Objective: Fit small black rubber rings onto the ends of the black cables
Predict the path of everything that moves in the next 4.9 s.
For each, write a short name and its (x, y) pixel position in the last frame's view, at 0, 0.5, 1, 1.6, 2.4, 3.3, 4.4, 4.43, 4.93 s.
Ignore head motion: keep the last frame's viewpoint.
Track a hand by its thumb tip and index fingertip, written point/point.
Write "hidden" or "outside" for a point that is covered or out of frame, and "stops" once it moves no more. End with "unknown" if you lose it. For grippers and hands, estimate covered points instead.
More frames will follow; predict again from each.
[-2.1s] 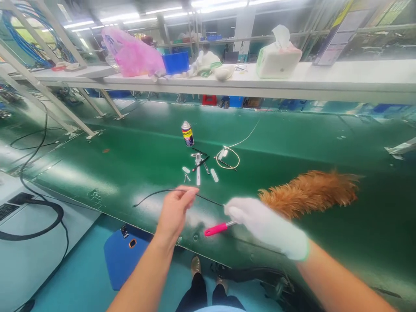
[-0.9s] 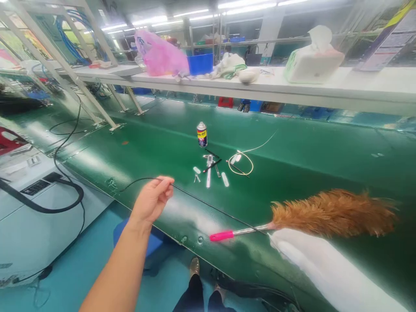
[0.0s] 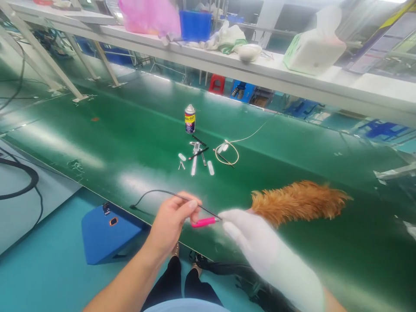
black cable: (202, 206) (199, 206) (207, 208) (205, 209) (206, 208) (200, 198) (190, 196) (191, 196) (186, 188)
left hand: (196, 203)/(199, 205) (193, 200)/(196, 202) (203, 203)/(206, 206) (197, 201)/(199, 204) (198, 199)/(201, 202) (188, 188)/(190, 190) (161, 180)/(161, 179) (160, 179)/(161, 178) (141, 167)/(143, 164)
right hand: (227, 222)/(217, 222) (229, 220)/(223, 223) (229, 218)/(225, 228) (230, 219)/(230, 229) (230, 219)/(230, 232) (235, 214)/(235, 225) (266, 234)/(261, 247) (267, 234)/(261, 247) (283, 242)/(275, 250)

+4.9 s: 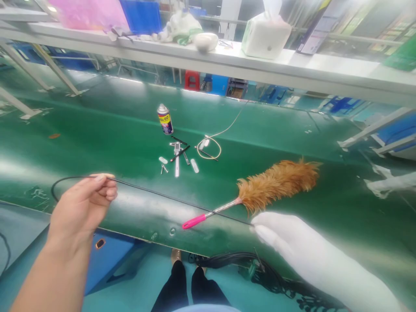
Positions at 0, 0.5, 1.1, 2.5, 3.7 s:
black cable: (159, 194) (176, 199) (174, 196) (192, 186) (205, 184)
left hand: (107, 181)/(107, 178) (141, 177)/(136, 175) (156, 182)/(156, 187) (187, 176)/(188, 178) (211, 180)/(212, 185)
right hand: (261, 226)/(256, 236) (262, 234)/(267, 259) (258, 234)/(263, 255) (236, 220)/(233, 238) (236, 213)/(231, 223)

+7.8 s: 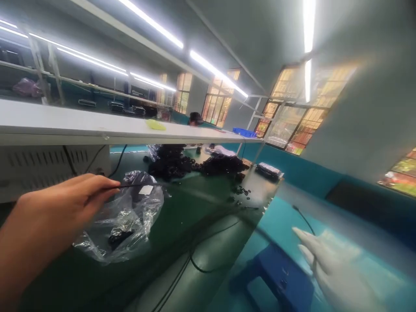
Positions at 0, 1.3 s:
black cable: (214, 202) (209, 239)
left hand: (126, 188)/(127, 183) (177, 229)/(173, 224)
right hand: (303, 251)/(291, 233) (219, 188)/(215, 183)

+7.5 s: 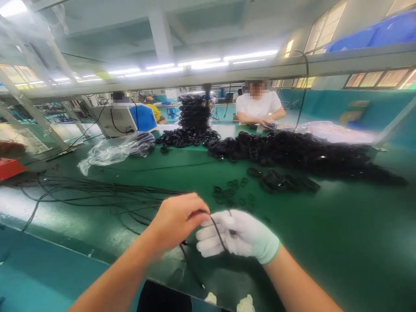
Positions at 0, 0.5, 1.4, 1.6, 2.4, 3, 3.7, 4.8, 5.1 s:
black cable: (218, 231) (228, 236) (225, 227) (215, 246) (220, 230) (214, 241) (205, 248) (205, 244) (206, 253)
left hand: (206, 220)/(208, 224) (206, 213)/(207, 222) (200, 235)/(201, 243) (210, 237)/(205, 235) (211, 244)/(206, 248) (196, 230)/(201, 241) (205, 241)/(199, 237) (201, 244)/(201, 239) (199, 248)/(206, 244)
right hand: (223, 218)/(206, 223) (227, 208)/(212, 211) (224, 207)/(212, 200) (208, 236)/(197, 236) (211, 220)/(204, 213) (211, 219)/(201, 213) (199, 238)/(190, 237) (198, 264)/(190, 283) (199, 274)/(192, 294)

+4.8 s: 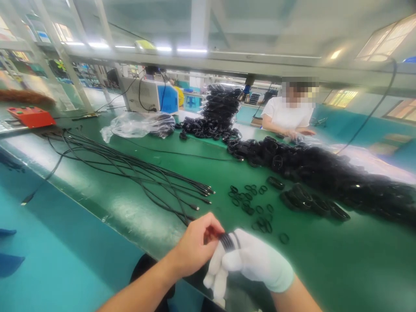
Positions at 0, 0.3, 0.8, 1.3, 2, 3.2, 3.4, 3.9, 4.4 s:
black cable: (229, 243) (232, 253) (233, 264) (232, 268) (236, 240) (233, 235) (251, 222) (255, 214) (261, 223)
small black rubber ring: hidden hidden hidden hidden hidden hidden hidden (233, 199) (235, 222)
left hand: (221, 241)/(222, 235) (220, 244)/(230, 243) (230, 259)/(244, 258) (225, 243)/(243, 248) (226, 225)/(229, 220) (219, 223)/(225, 219) (223, 204)/(225, 202) (233, 198)/(228, 204) (230, 213)/(226, 222)
right hand: (226, 263)/(214, 279) (228, 274)/(217, 293) (231, 289)/outside (236, 297)/(218, 239) (235, 241)/(221, 232) (225, 241)/(217, 236) (247, 220)/(232, 214) (246, 209)/(242, 202) (267, 238)/(244, 221)

